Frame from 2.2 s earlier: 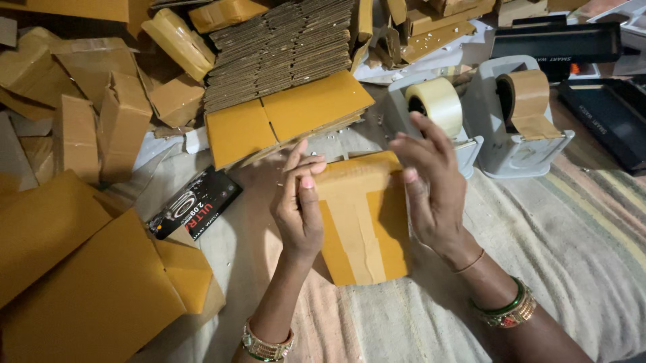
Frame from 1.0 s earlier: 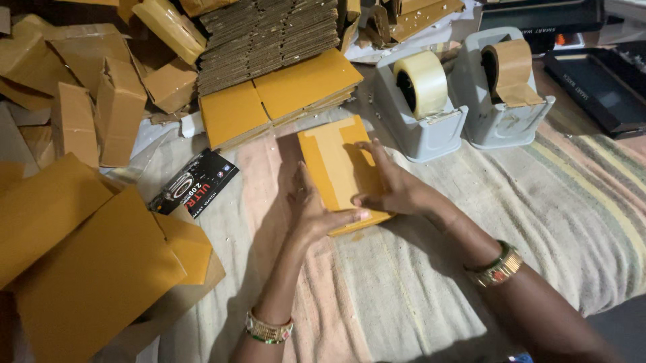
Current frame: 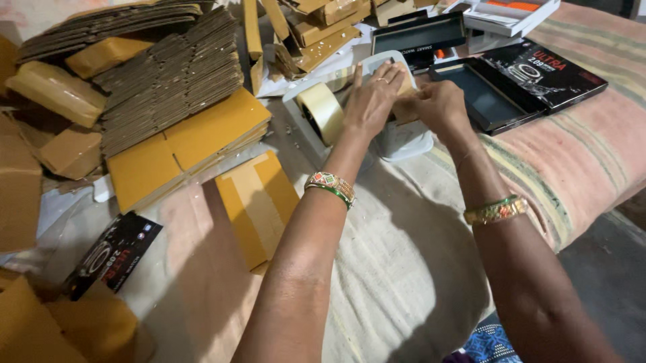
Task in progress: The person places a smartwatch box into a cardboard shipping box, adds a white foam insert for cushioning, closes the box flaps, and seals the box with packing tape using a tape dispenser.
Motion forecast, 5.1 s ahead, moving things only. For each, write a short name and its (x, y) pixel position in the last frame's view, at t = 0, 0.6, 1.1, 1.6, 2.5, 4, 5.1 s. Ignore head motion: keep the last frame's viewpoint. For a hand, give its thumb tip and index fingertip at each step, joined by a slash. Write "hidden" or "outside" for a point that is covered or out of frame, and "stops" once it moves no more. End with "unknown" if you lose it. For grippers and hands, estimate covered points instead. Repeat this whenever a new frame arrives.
small yellow cardboard shipping box: (258, 210) (258, 210) (270, 207) (270, 204) (267, 232) (268, 248) (267, 245)
strip of brown tape: hidden (435, 140) (360, 178) (303, 153) (245, 229) (228, 227) (216, 216)
left hand: (383, 92)/(402, 70) (396, 102)/(404, 102) (281, 222)/(235, 198) (268, 263)/(245, 252) (229, 235)/(210, 198) (241, 238)/(210, 213) (210, 238)/(208, 222)
right hand: (407, 101)/(418, 102) (457, 154)/(461, 155) (367, 185)/(362, 172) (295, 173)/(295, 180) (268, 218)/(266, 201) (246, 258)/(231, 208) (231, 207)/(223, 197)

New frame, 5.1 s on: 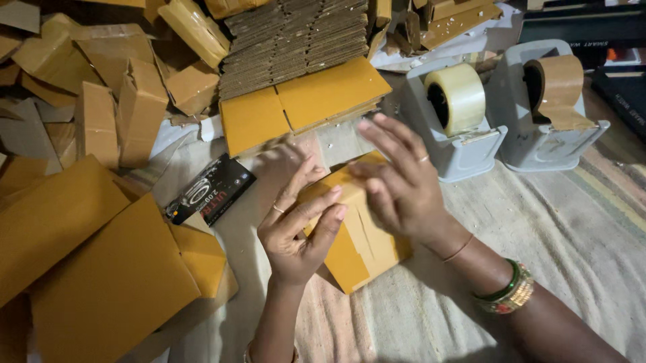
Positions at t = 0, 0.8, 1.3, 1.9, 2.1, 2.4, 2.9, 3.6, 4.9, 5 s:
small yellow cardboard shipping box: (358, 224) (327, 208) (322, 208) (327, 202) (327, 202) (327, 200) (325, 203) (332, 204) (341, 197) (342, 196)
strip of brown tape: (345, 185) (298, 156) hidden hidden hidden hidden hidden hidden (307, 154) (309, 152)
left hand: (337, 206)/(335, 189) (277, 155)/(283, 146) (279, 162)/(286, 162) (320, 159)/(303, 145) (337, 147)/(315, 134) (309, 139)/(301, 157) (344, 152)/(325, 133) (310, 152)/(288, 159) (288, 155)/(288, 162) (285, 155)/(288, 162)
right hand: (365, 179)/(354, 167) (302, 167)/(298, 131) (282, 165)/(284, 131) (325, 219)/(341, 173) (327, 225)/(351, 177) (330, 223)/(351, 177) (329, 226)/(352, 179) (329, 250)/(369, 178) (394, 198)/(389, 198) (392, 194)/(388, 196)

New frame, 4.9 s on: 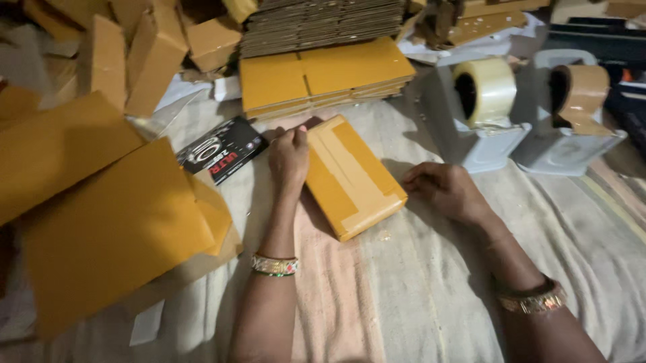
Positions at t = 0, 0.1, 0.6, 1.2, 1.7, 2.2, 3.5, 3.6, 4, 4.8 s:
small yellow cardboard shipping box: (350, 177) (351, 176) (343, 171) (367, 156) (376, 173) (377, 171) (371, 176) (375, 175) (371, 173) (376, 175)
left hand: (304, 127)/(302, 135) (301, 126)/(301, 134) (288, 119)/(296, 128) (308, 126)/(308, 119) (335, 147)/(329, 130) (346, 165)/(340, 145) (351, 166)/(345, 136) (363, 166)/(349, 135) (400, 176)/(383, 144) (374, 136)/(351, 122)
right hand: (410, 180)/(403, 181) (408, 177)/(402, 179) (374, 207)/(381, 176) (413, 189)/(393, 164) (414, 173)/(443, 140) (413, 171)/(426, 139) (419, 169)/(411, 145) (409, 172)/(410, 145) (396, 190)/(394, 153) (384, 144)/(387, 125)

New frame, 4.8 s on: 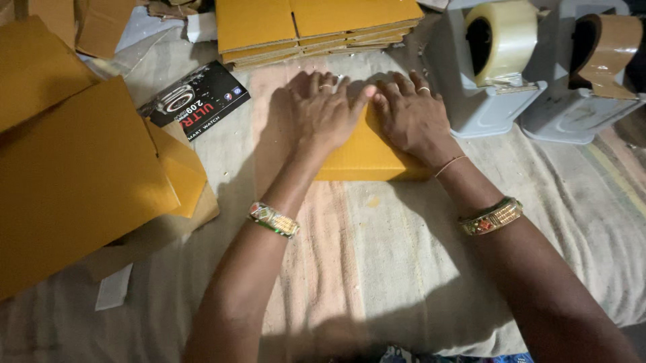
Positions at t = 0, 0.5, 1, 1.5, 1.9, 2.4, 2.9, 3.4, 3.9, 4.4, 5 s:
small yellow cardboard shipping box: (368, 136) (373, 136) (355, 136) (355, 136) (355, 136) (364, 136) (361, 142) (364, 138) stops
brown packing tape roll: (606, 48) (606, 48) (633, 42) (617, 42) (604, 39) stops
strip of brown tape: hidden hidden hidden (616, 94) (592, 143) (582, 90) (432, 90) (453, 82) (402, 123) (392, 129) (393, 131)
left hand: (370, 91)/(345, 75) (361, 94)/(342, 71) (550, 103)/(605, 36) (583, 74)/(608, 56) (571, 105)/(590, 77) (437, 128)/(399, 61) (408, 121)/(393, 98) (385, 126)/(385, 114) (408, 182)/(366, 83) (385, 121)/(349, 71) (377, 134)/(343, 74)
right hand: (380, 100)/(384, 79) (415, 96)/(419, 70) (618, 71)/(628, 90) (643, 94)/(631, 99) (605, 162)/(613, 164) (598, 95)/(612, 78) (449, 94)/(459, 95) (471, 87)/(481, 86) (418, 119)/(427, 115) (401, 125)/(413, 118) (398, 131)/(417, 102)

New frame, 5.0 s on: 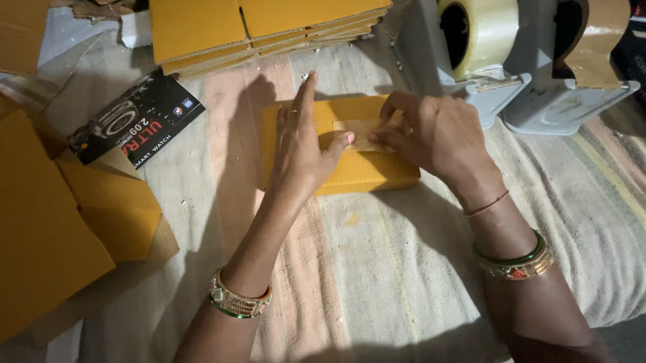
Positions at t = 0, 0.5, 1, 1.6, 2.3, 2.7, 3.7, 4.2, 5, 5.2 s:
brown packing tape roll: (593, 25) (593, 25) (593, 25) (593, 25) (580, 22) (580, 24) (578, 34) stops
strip of brown tape: hidden hidden hidden hidden hidden (573, 118) (326, 137) (322, 125) (315, 136) (315, 136)
left hand: (351, 139)/(307, 76) (320, 124)/(301, 71) (372, 155)/(360, 106) (387, 157)/(306, 106) (546, 70)/(610, 1) (569, 72)/(594, 39) (305, 145)/(283, 110) (279, 133)/(276, 131) (276, 141)/(272, 137) (278, 141)/(274, 139)
right hand: (372, 139)/(391, 104) (349, 166)/(361, 128) (329, 208)/(362, 126) (392, 194)/(426, 136) (599, 46)/(591, 51) (577, 136)/(578, 145) (343, 133)/(338, 121) (353, 108)/(355, 95) (338, 125)/(357, 86) (335, 125)/(357, 87)

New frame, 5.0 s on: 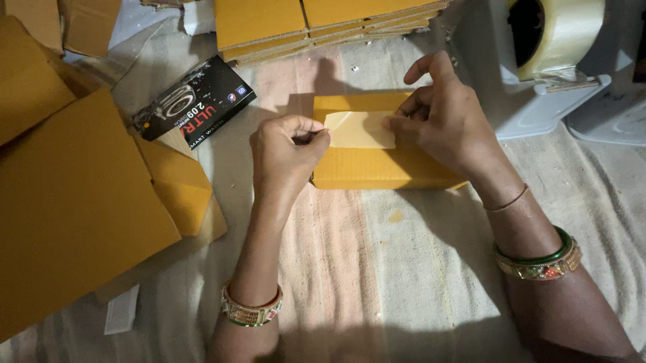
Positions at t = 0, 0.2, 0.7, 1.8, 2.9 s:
small yellow cardboard shipping box: (386, 140) (386, 140) (384, 140) (383, 141) (361, 134)
strip of brown tape: (360, 130) (361, 130) (357, 131) (364, 134) (336, 126)
left hand: (325, 132)/(321, 128) (327, 132)/(323, 130) (318, 131)/(296, 109) (403, 166)/(334, 107) (608, 90)/outside
right hand: (389, 119)/(414, 80) (387, 120)/(414, 82) (392, 120)/(426, 82) (393, 171)/(414, 109) outside

